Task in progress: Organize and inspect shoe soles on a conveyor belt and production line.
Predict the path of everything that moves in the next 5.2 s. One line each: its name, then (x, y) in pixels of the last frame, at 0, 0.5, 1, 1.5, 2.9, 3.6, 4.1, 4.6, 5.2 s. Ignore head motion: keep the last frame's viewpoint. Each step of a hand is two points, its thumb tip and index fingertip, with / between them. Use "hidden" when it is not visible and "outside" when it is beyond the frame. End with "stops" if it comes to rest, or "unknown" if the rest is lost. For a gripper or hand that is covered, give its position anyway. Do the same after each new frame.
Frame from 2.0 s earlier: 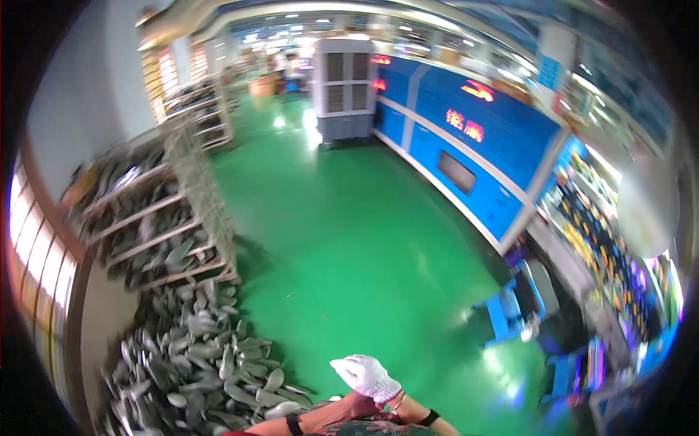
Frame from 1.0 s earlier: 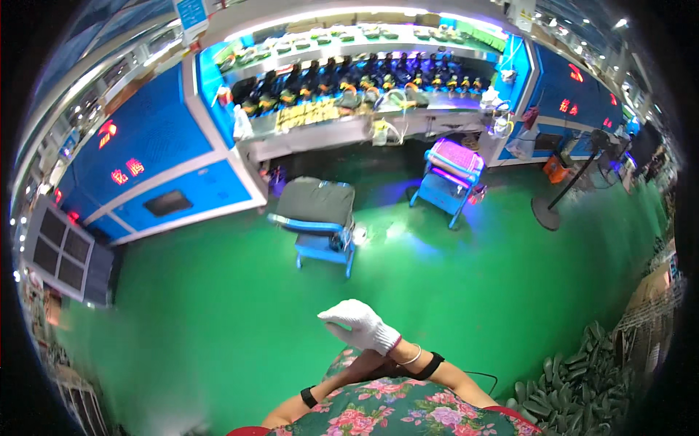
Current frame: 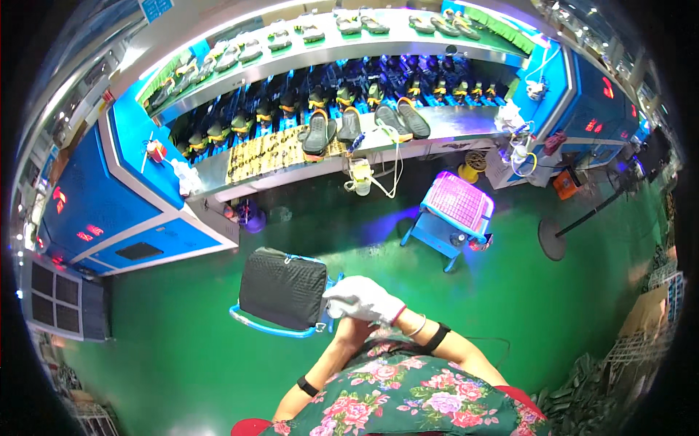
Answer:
black sandal with orange trim: (317, 133) (317, 133) (317, 133) (319, 146) (280, 128) (268, 138) (275, 161) (281, 164) (284, 143)
black sandal with orange trim: (330, 131) (330, 131) (330, 131) (330, 131) (324, 142) (287, 141) (288, 149) hidden hidden
left hand: (362, 306)/(372, 299) (360, 245)/(374, 251) (314, 153)/(318, 154) (315, 160)/(304, 151) (262, 145)/(271, 135) (265, 116)/(268, 119) (272, 135)/(275, 143) (279, 139)/(280, 140) (288, 129)/(284, 127)
right hand: (335, 302)/(330, 297) (359, 242)/(357, 243) (353, 188)/(356, 190) (349, 167)/(352, 170) (321, 166)/(323, 167) (290, 164)/(296, 169) (288, 161)/(293, 173) (321, 144)/(322, 147) (425, 144)/(433, 151)

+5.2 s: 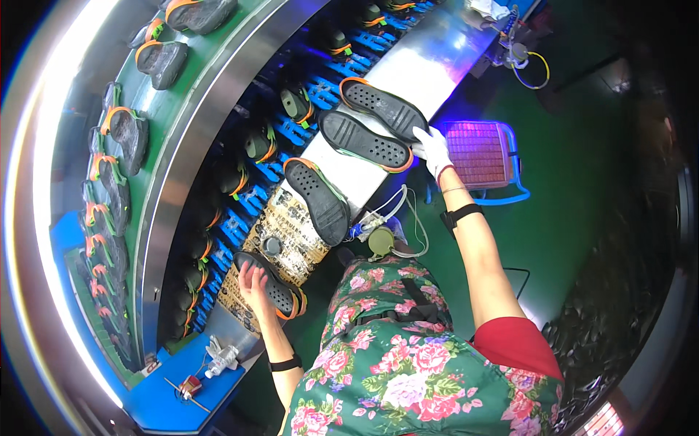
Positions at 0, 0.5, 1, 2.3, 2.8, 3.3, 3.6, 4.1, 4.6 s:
black sandal with orange trim: (365, 141) (365, 141) (367, 139) (302, 201) (321, 231) hidden hidden hidden hidden
black sandal with orange trim: (384, 109) (364, 122) (297, 231) (275, 253) (270, 259) (243, 317) (243, 328) (244, 327) (234, 326)
left hand: (255, 268)/(246, 261) (279, 211)/(253, 194) (287, 230)/(292, 225) (257, 268)/(273, 241) (251, 272)/(271, 245) (244, 316)/(253, 308) (243, 328)/(245, 321) (240, 327)/(239, 324) (250, 317)/(223, 325)
right hand: (421, 133)/(430, 128) (427, 93)/(421, 82) (371, 127)/(362, 116) (336, 232)/(330, 211) (328, 255)/(319, 240) (291, 337)/(286, 323) (285, 343)/(283, 329) (287, 342)/(285, 328) (298, 337)/(296, 325)

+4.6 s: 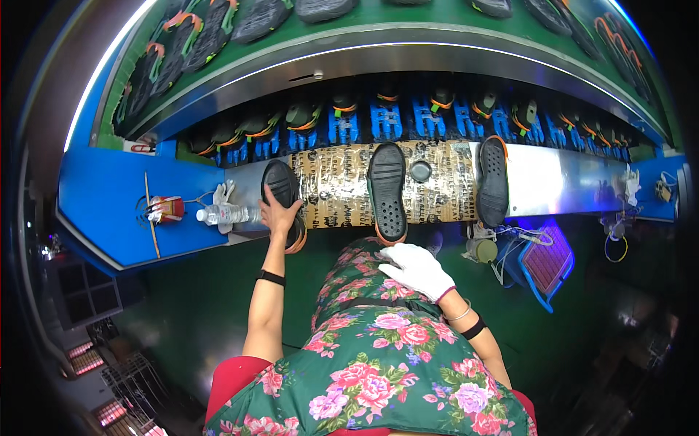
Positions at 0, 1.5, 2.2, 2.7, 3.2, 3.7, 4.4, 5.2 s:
left hand: (300, 203)/(263, 184) (321, 160)/(309, 146) unknown
right hand: (384, 268)/(387, 255) (442, 211)/(446, 199) (451, 189)/(454, 178) (452, 188)/(454, 179) (453, 189)/(456, 180) (452, 187)/(454, 177) (451, 184)/(459, 172) (434, 187)/(443, 174)

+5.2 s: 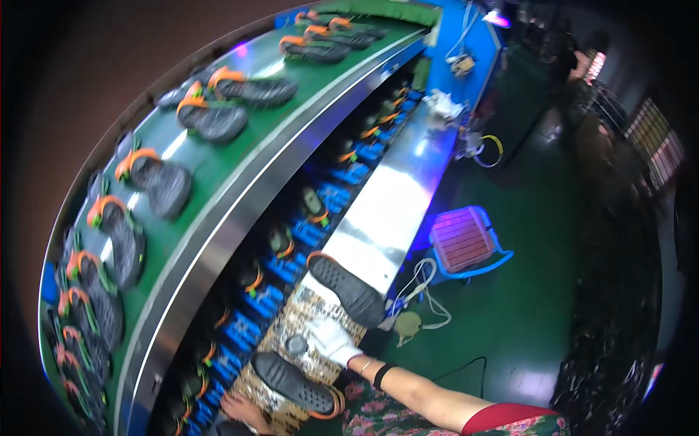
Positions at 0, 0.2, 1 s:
left hand: (235, 394)/(223, 393) (221, 399)/(212, 402) (239, 388)/(225, 389)
right hand: (313, 339)/(308, 324) (291, 350)/(285, 335) (310, 339)/(304, 325)

